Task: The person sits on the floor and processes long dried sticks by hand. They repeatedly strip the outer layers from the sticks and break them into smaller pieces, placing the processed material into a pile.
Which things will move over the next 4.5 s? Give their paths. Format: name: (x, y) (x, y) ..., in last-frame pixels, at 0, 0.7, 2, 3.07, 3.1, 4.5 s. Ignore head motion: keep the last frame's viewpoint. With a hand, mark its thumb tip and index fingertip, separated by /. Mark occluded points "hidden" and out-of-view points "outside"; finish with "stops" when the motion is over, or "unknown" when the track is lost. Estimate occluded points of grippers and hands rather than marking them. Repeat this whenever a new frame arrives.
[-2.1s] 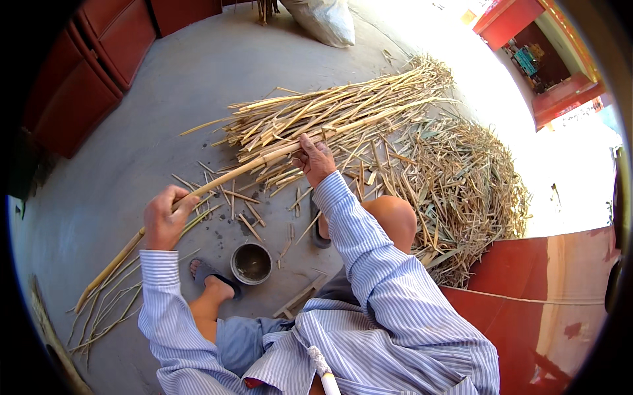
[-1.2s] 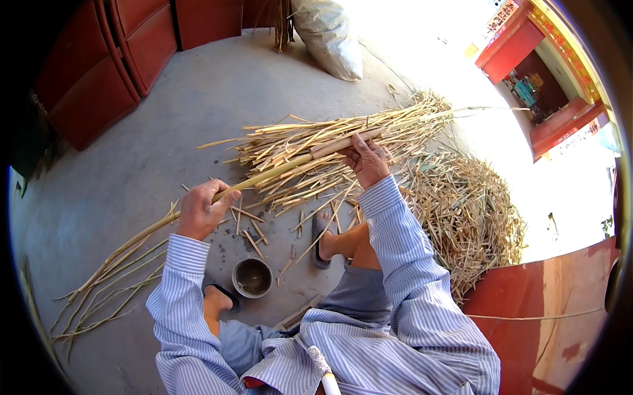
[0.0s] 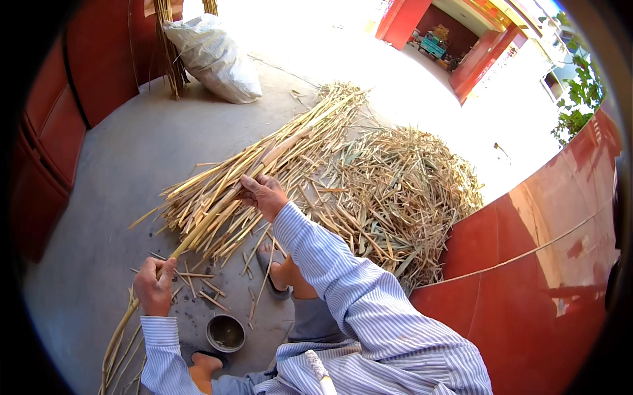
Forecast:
thick long dried stalk: (218, 210) (195, 232) (194, 238) (186, 242) (184, 244) (188, 260)
left hand: (171, 261)/(162, 269) (166, 260)/(159, 269) (163, 269)/(158, 277) (147, 284)/(137, 288) (158, 276)/(148, 279) (154, 296)/(144, 294)
right hand: (242, 175)/(239, 181) (251, 173)/(244, 175) (281, 157)/(272, 155) (268, 172)/(260, 179) (259, 177)/(251, 184) (291, 173)/(288, 179)

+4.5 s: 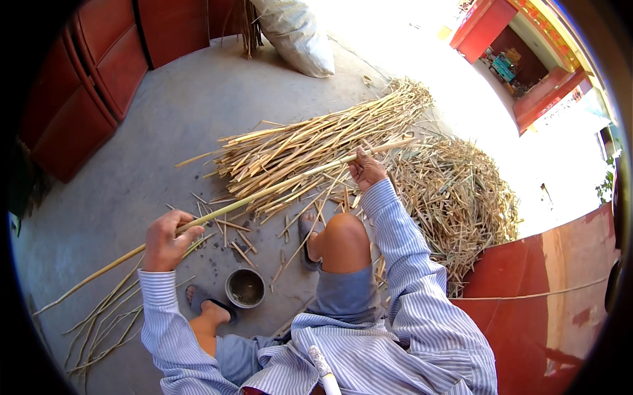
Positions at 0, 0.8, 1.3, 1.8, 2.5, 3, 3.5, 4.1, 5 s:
thick long dried stalk: (242, 202) (255, 198) (250, 198) (257, 200) (218, 224) (158, 269) (143, 275) (168, 257) (155, 298)
left hand: (197, 228)/(187, 224) (205, 229)/(196, 232) (204, 229)/(192, 230) (231, 220)/(212, 228) (222, 229)/(205, 236) (210, 235)/(195, 240) (176, 254)/(177, 252) (166, 270)/(165, 263) (175, 246)/(170, 243)
right hand: (360, 147)/(356, 153) (383, 142)/(376, 138) (364, 147)/(358, 154) (390, 146)/(385, 153) (372, 142)/(365, 141) (352, 148)/(350, 152) (364, 147)/(355, 153) (346, 203)/(344, 206) (312, 214)/(316, 213)

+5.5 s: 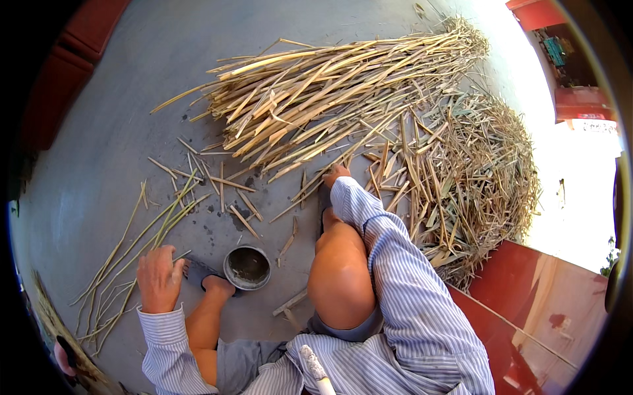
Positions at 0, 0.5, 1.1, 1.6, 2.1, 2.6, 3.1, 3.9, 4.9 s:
thin long dried stalk with leafy tip: (358, 145) (354, 124) (256, 144) (189, 202) (188, 182) (178, 185) (165, 178) (217, 164) (178, 197)
left hand: (181, 264)/(171, 254) (234, 240)/(219, 213) (140, 247)/(129, 243) (168, 229)/(159, 237) (158, 211)/(148, 219) (128, 230)/(121, 241) (97, 264)/(96, 256) (150, 221)/(125, 210) (170, 221)/(155, 211)
right hand: (323, 174)/(331, 168) (315, 135)/(316, 136) (294, 96)/(281, 104) (246, 129)/(242, 139) (269, 128)/(263, 134) (328, 79)/(318, 87) (328, 73)/(320, 79) (247, 113)/(236, 119) (226, 131)/(223, 136)

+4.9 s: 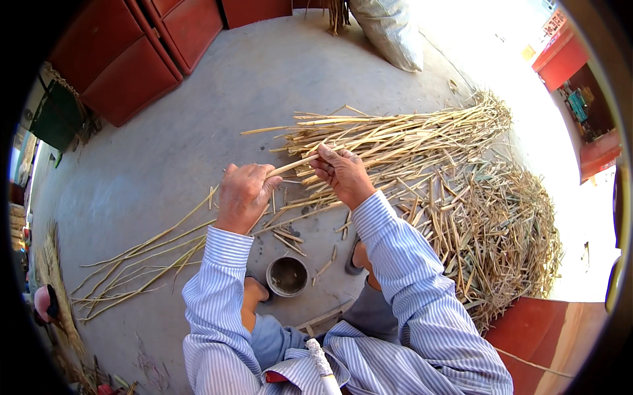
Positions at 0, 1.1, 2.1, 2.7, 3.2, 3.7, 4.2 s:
thin long dried stalk with leafy tip: (297, 164) (280, 168) (273, 192) (275, 183) (278, 184) (282, 183) (277, 185)
left hand: (280, 180)/(272, 172) (253, 187)/(244, 182) (268, 199)/(265, 199) (252, 213)/(246, 211) (261, 202)/(254, 202) stops
right hand: (323, 146)/(318, 150) (327, 143)/(320, 147) (307, 152)/(304, 160) (320, 138)/(319, 146) (326, 153)/(318, 155) (301, 157)/(300, 166) (301, 155)/(300, 164)

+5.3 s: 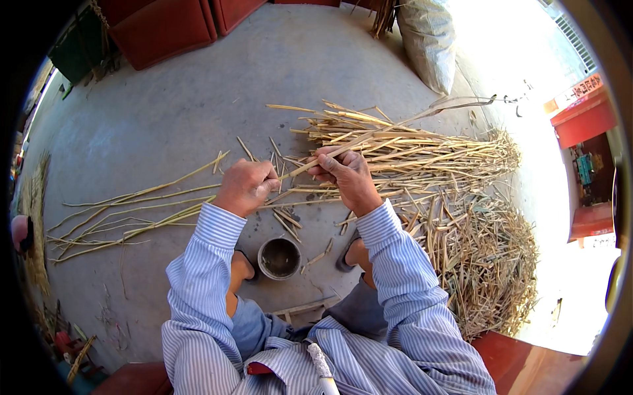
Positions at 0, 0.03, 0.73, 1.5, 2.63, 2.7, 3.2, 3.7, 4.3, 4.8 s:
thin long dried stalk with leafy tip: (295, 173) (295, 173) (313, 162) (308, 163) (300, 169) (302, 168) (312, 169) (308, 163) (309, 165) (314, 163)
left hand: (275, 183)/(268, 180) (273, 182)/(267, 180) (272, 184)/(267, 180) (298, 172)/(294, 166) (285, 178)/(283, 173) (284, 175)/(282, 173) (237, 145)/(234, 149) (286, 174)/(281, 172) (285, 168)/(282, 173) (298, 172)/(290, 167)
right hand: (325, 151)/(319, 152) (324, 152)/(318, 152) (394, 135)/(385, 133) (337, 146)/(330, 156) (338, 149)/(338, 152) (340, 150)/(339, 151) (354, 151)/(354, 152) (352, 148)/(348, 145) (353, 153)/(350, 148) (338, 149)/(334, 148)

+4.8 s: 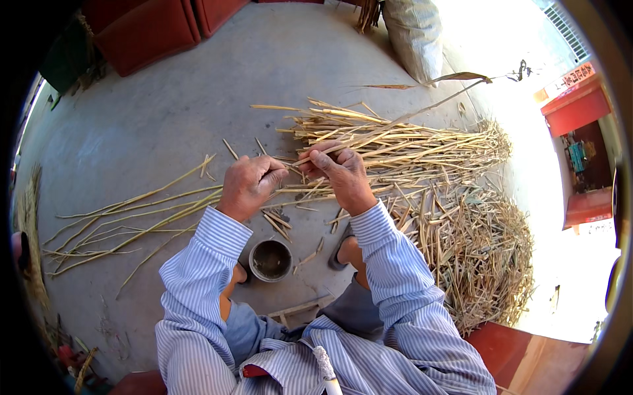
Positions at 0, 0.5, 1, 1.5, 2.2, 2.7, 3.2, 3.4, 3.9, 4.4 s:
thin long dried stalk with leafy tip: (299, 163) (295, 160) (293, 151) (293, 156) (225, 199) (233, 190) (236, 195) (237, 195) (216, 188) (163, 234)
left hand: (282, 174)/(275, 169) (290, 169)/(284, 162) (275, 164)/(268, 159) (260, 149)/(257, 149) (300, 169)/(291, 164) (265, 179)/(261, 177) (273, 179)/(270, 178) (275, 178)/(268, 176) (253, 179)/(247, 178) (203, 221)/(202, 216)
right hand: (323, 148)/(318, 147) (333, 139)/(324, 143) (330, 176)/(333, 166) (329, 143)/(321, 147) (317, 157)/(312, 144) (358, 127)/(343, 121) (305, 157)/(297, 155) (307, 152)/(302, 156) (453, 143)/(442, 135) (345, 140)/(341, 136)

